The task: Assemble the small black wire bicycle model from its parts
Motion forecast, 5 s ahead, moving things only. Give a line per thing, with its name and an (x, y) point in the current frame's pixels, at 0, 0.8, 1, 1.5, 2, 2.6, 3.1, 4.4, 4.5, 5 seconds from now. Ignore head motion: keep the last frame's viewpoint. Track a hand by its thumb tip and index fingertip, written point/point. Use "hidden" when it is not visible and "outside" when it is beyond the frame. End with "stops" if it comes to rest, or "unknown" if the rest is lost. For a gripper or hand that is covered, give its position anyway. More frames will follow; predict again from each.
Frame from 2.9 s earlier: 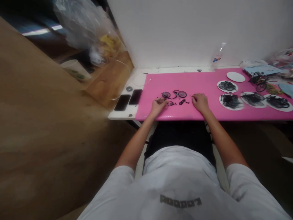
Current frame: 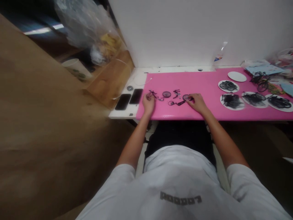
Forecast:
curved black miniature fender: (176, 96) (176, 96) (176, 96) (176, 96) (176, 96) (176, 96) (176, 96) (177, 90) (180, 87) (182, 88)
left hand: (152, 96)/(150, 92) (162, 103)/(165, 100) stops
right hand: (187, 100)/(187, 98) (190, 99)/(189, 98) (190, 99)/(189, 98) (190, 99)/(189, 98) (190, 99)/(189, 98) (190, 99)/(189, 98) (187, 101)/(186, 97) (177, 94)/(176, 94) (180, 93)/(179, 92) (181, 92)/(179, 92)

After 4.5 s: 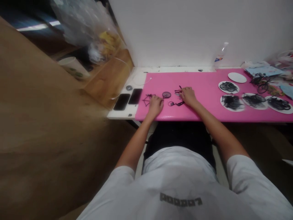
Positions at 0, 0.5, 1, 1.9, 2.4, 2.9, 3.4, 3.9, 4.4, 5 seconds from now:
small gray metal bicycle fitting: hidden hidden hidden hidden hidden (163, 98) (173, 96) (178, 98) stops
left hand: (162, 102)/(164, 101) (163, 102)/(164, 101) (163, 102)/(165, 101) (163, 102)/(165, 102) (163, 102)/(165, 101) (164, 98)/(163, 94) (175, 98)/(173, 94) (180, 103)/(178, 96) stops
right hand: (180, 93)/(179, 92) (181, 93)/(179, 92) (177, 97)/(175, 97) (179, 97)/(179, 98) (184, 103)/(184, 105) (183, 104)/(182, 105) (179, 99)/(179, 99) (180, 98)/(179, 99) stops

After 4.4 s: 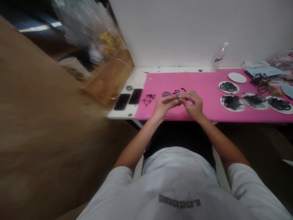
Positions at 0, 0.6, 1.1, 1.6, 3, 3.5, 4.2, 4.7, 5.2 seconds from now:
right hand: (179, 99)/(179, 99) (179, 99)/(181, 99) (180, 101)/(180, 99) (180, 100)/(180, 99) (179, 100)/(179, 99) (179, 100)/(179, 100) (179, 100)/(179, 99) (178, 100)/(178, 101) (194, 94)/(191, 93)

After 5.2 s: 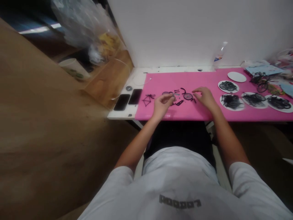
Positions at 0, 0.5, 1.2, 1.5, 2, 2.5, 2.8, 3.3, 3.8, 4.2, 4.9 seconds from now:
small screwdriver: (195, 100) (197, 99) (195, 90) (187, 94) (186, 95) (186, 95) (186, 96) (184, 99) (179, 101) (178, 102) (177, 103)
left hand: (175, 97)/(173, 95) (173, 97)/(170, 95) (177, 99)/(175, 95) (179, 100)/(178, 96) (179, 101)/(177, 96) (179, 101)/(177, 96) (178, 100)/(177, 96) (175, 99)/(174, 97) (173, 98)/(172, 96) (169, 98)/(172, 97) (167, 99)/(171, 97)
right hand: (193, 94)/(191, 93) (199, 99)/(198, 101) (189, 91)/(189, 89) (185, 95)/(185, 93) (184, 96)/(184, 94) (184, 96)/(184, 95) (184, 97)/(182, 95) (180, 99)/(181, 105) (176, 102)/(176, 104) (176, 97)/(177, 106) (175, 99)/(174, 107)

